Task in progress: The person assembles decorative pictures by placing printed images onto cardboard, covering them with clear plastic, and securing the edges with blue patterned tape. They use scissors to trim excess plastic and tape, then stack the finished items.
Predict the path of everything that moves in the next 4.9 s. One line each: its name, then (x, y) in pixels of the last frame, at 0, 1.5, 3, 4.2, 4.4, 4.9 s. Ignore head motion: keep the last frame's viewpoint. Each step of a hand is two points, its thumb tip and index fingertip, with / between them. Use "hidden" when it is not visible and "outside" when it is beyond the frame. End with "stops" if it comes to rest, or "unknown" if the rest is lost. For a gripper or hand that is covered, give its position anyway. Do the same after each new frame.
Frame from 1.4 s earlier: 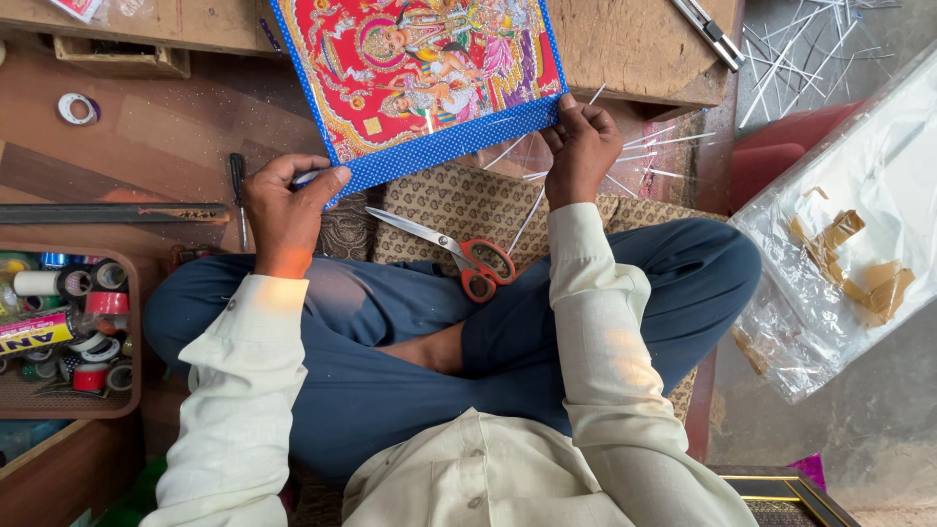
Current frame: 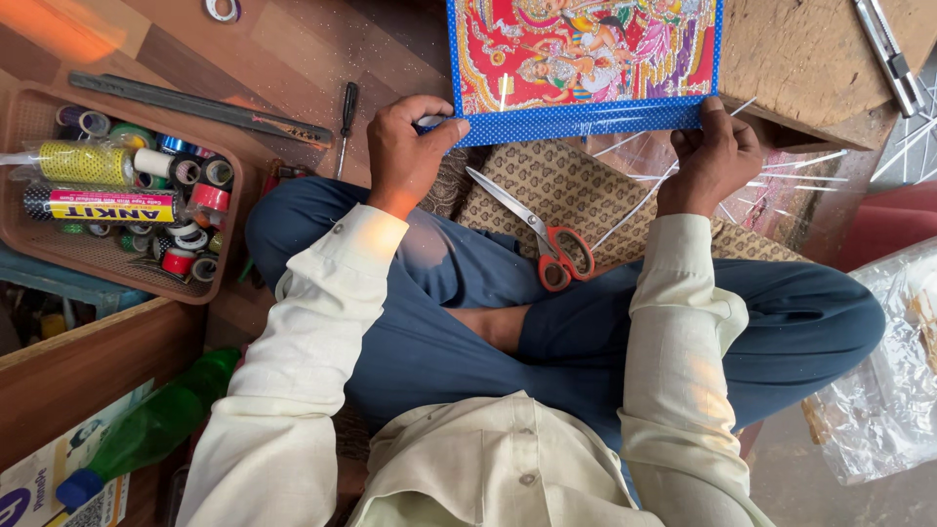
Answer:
deity picture with blue taped border: (586, 26) outside outside outside outside outside
orange-handled scissors: (539, 231) (539, 231) (500, 208) (539, 211) stops
small roll of blue patterned tape: (426, 124) (453, 131) (466, 130) hidden hidden (402, 101)
left hand: (463, 124)/(448, 113) (467, 104)/(472, 108) (490, 103)/(499, 107) (419, 66)/(406, 29) (417, 82)/(398, 31) (342, 3)/outside
right hand: (717, 100)/(715, 120) (484, 108)/(514, 104) (505, 221)/(500, 199) (575, 164)/(595, 142) (597, 100)/(584, 89) (584, 82)/(593, 69)

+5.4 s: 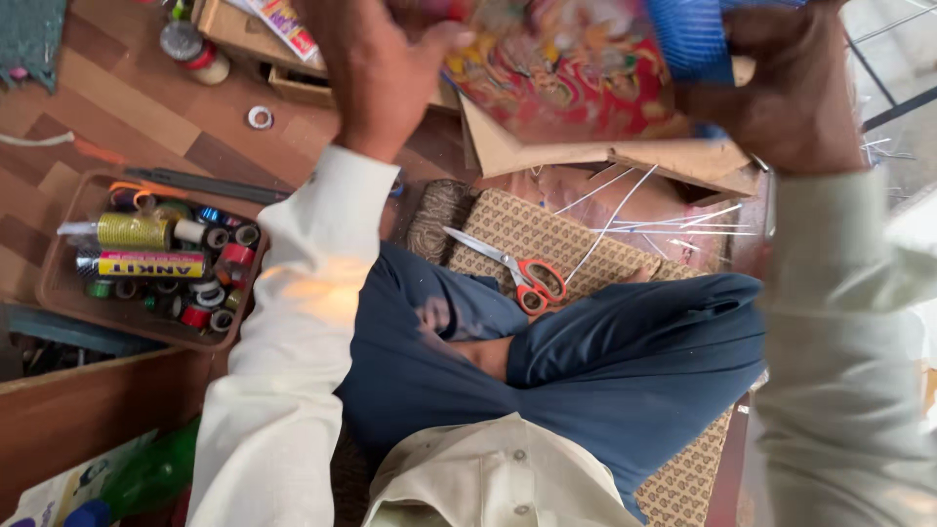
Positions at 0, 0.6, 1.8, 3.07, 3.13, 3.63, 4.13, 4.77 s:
deity picture with blue taped border: (571, 62) (543, 68) (562, 51) (548, 64) (548, 64) (519, 70) (537, 68) (532, 53)
left hand: (455, 31)/outside (446, 35)/(440, 24) outside outside outside (438, 35)/(431, 29) (503, 28)/(504, 9) outside
right hand: (676, 102)/(681, 65) (644, 56)/(651, 23) (722, 7)/(724, 36) (583, 27)/(590, 5) (584, 27)/(591, 7) (565, 40)/(567, 32) (577, 31)/(581, 24) (658, 24)/outside

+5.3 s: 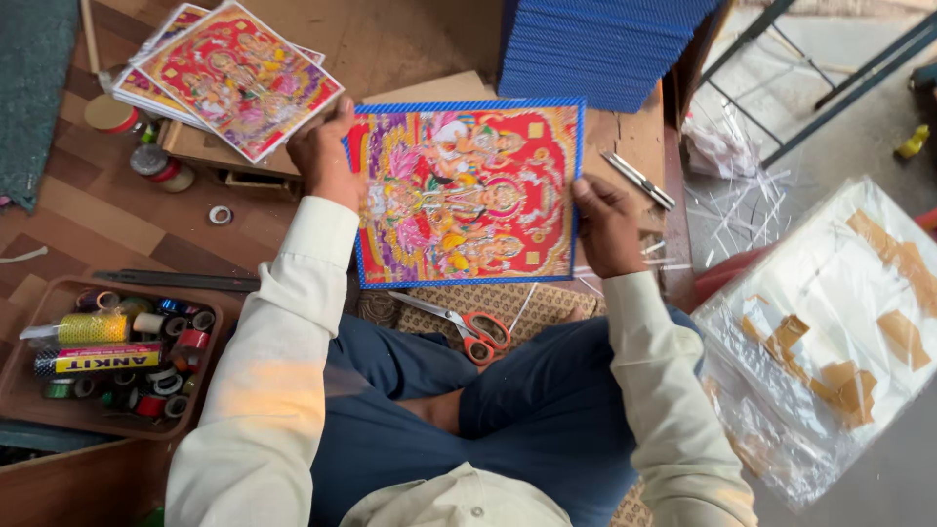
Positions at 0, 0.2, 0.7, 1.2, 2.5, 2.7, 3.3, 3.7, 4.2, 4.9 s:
deity picture with blue taped border: (466, 193) (474, 218) (491, 216) (503, 210) outside outside outside outside outside hidden
brown cardboard sheets: (439, 91) (439, 91) (439, 91) (439, 91) (439, 91) (439, 91) (439, 91) (439, 91) (442, 157) (433, 161)
left hand: (344, 98)/(350, 103) (354, 129)/(360, 135) (355, 128)/(357, 130) (357, 108)/(360, 116) outside outside outside (491, 111)/(482, 75) (434, 260)/(402, 222) (411, 248)/(396, 234)
right hand: (579, 183)/(563, 176) (552, 215)/(546, 206) (550, 220)/(548, 211) (563, 212)/(559, 208) (692, 63)/(678, 56) outside outside (666, 78)/(684, 56) (513, 240)/(528, 200) (508, 247)/(521, 221)

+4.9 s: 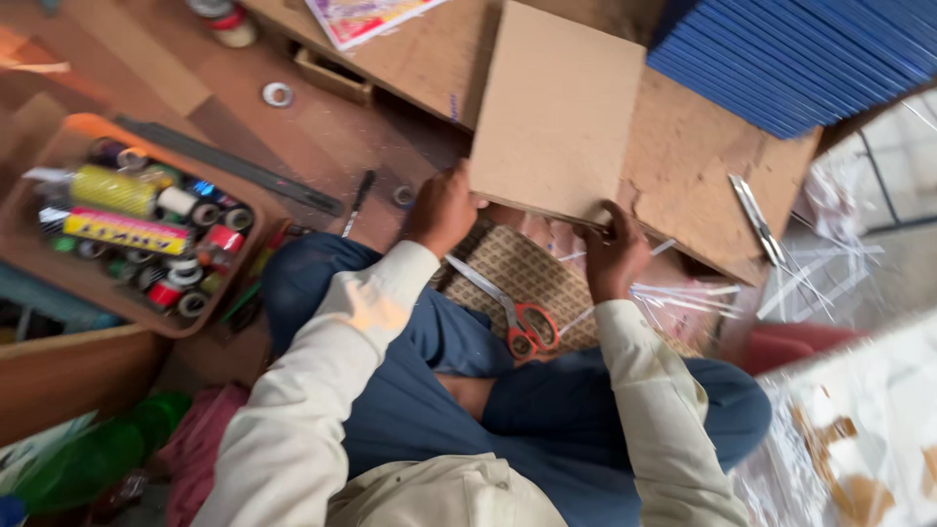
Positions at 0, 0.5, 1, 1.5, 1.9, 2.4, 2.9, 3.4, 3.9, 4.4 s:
brown cardboard sheets: (558, 114) (550, 116) (554, 100) (553, 96) (551, 99) (555, 101) (569, 107) (572, 113) (568, 112) (612, 194)
deity print with white border: (366, 12) (366, 12) (366, 12) outside outside outside outside outside (470, 34) (572, 186)
left hand: (481, 196)/(471, 175) (459, 157)/(442, 122) (381, 72)/(382, 27) (355, 48)/(363, 21) (374, 41)/(360, 14) (366, 36)/(361, 26) (347, 42)/(353, 36) (340, 33)/(347, 36) (469, 118)/(471, 117) (505, 239)/(489, 213)
right hand: (579, 227)/(605, 205) (577, 232)/(610, 205) (569, 221)/(582, 205) (564, 221)/(578, 206) (564, 218)/(578, 206) (561, 220)/(576, 208) (558, 225)/(568, 211) (553, 224)/(565, 209) (547, 212)/(564, 196) (598, 240)/(599, 234)

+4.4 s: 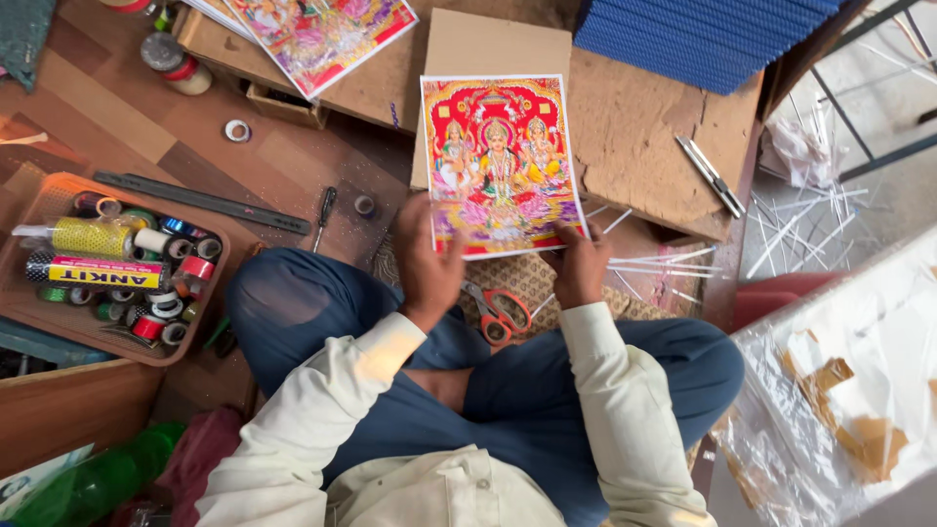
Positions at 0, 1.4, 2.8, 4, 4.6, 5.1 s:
orange-handled scissors: (480, 299) (515, 344) (515, 317) (516, 317) (534, 309) (545, 294)
deity print with white border: (501, 164) (470, 150) (476, 170) (477, 164) (504, 183) (504, 183)
left hand: (462, 230)/(441, 207) (515, 227)/(514, 222) (512, 248)/(514, 239) (514, 251)/(513, 241) (524, 272)/(526, 263) (526, 279)/(522, 267)
right hand: (562, 220)/(564, 215) (523, 358)/(500, 353) (499, 327)/(501, 315) (493, 333)/(502, 317) (515, 321)/(515, 315) (532, 302)/(526, 306)

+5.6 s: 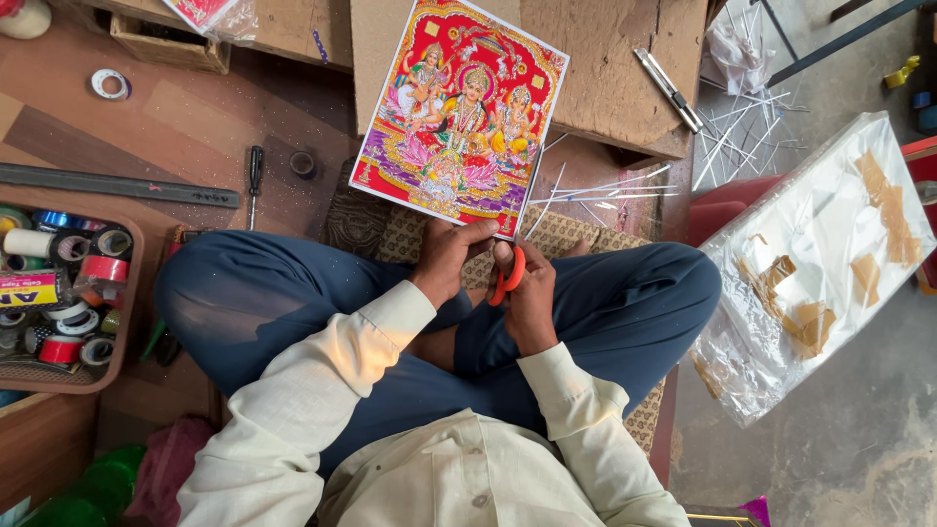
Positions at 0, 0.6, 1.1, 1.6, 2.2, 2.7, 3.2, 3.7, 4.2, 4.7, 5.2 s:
orange-handled scissors: (517, 234) (524, 216) (534, 197) (543, 178) (555, 159) (548, 199) (492, 241) (467, 246) stops
brown cardboard sheets: (381, 37) (381, 37) (381, 37) (381, 37) (381, 37) (381, 37) (381, 37) (381, 37) (452, 14) (450, 22) (457, 13)
deity print with white border: (461, 117) (462, 121) (463, 124) (462, 133) (462, 136) (425, 115) (410, 93) (414, 39) (434, 32) stops
left hand: (489, 223)/(485, 210) (492, 233)/(485, 216) (491, 236)/(489, 219) (488, 245)/(483, 221) (484, 247)/(480, 228) (465, 228)/(461, 217) (398, 185)/(404, 183) (468, 161)/(462, 164) (379, 151)/(367, 90) (378, 147)/(357, 83) (380, 145)/(357, 86)
right hand: (503, 242)/(496, 237) (513, 223)/(503, 234) (526, 200)/(513, 218) (535, 186)/(520, 196) (545, 165)/(529, 176) (542, 201)/(531, 212) (478, 271)/(495, 238) (477, 230)/(496, 184) (487, 152)/(498, 120) (491, 151)/(508, 120) (491, 147)/(507, 119)

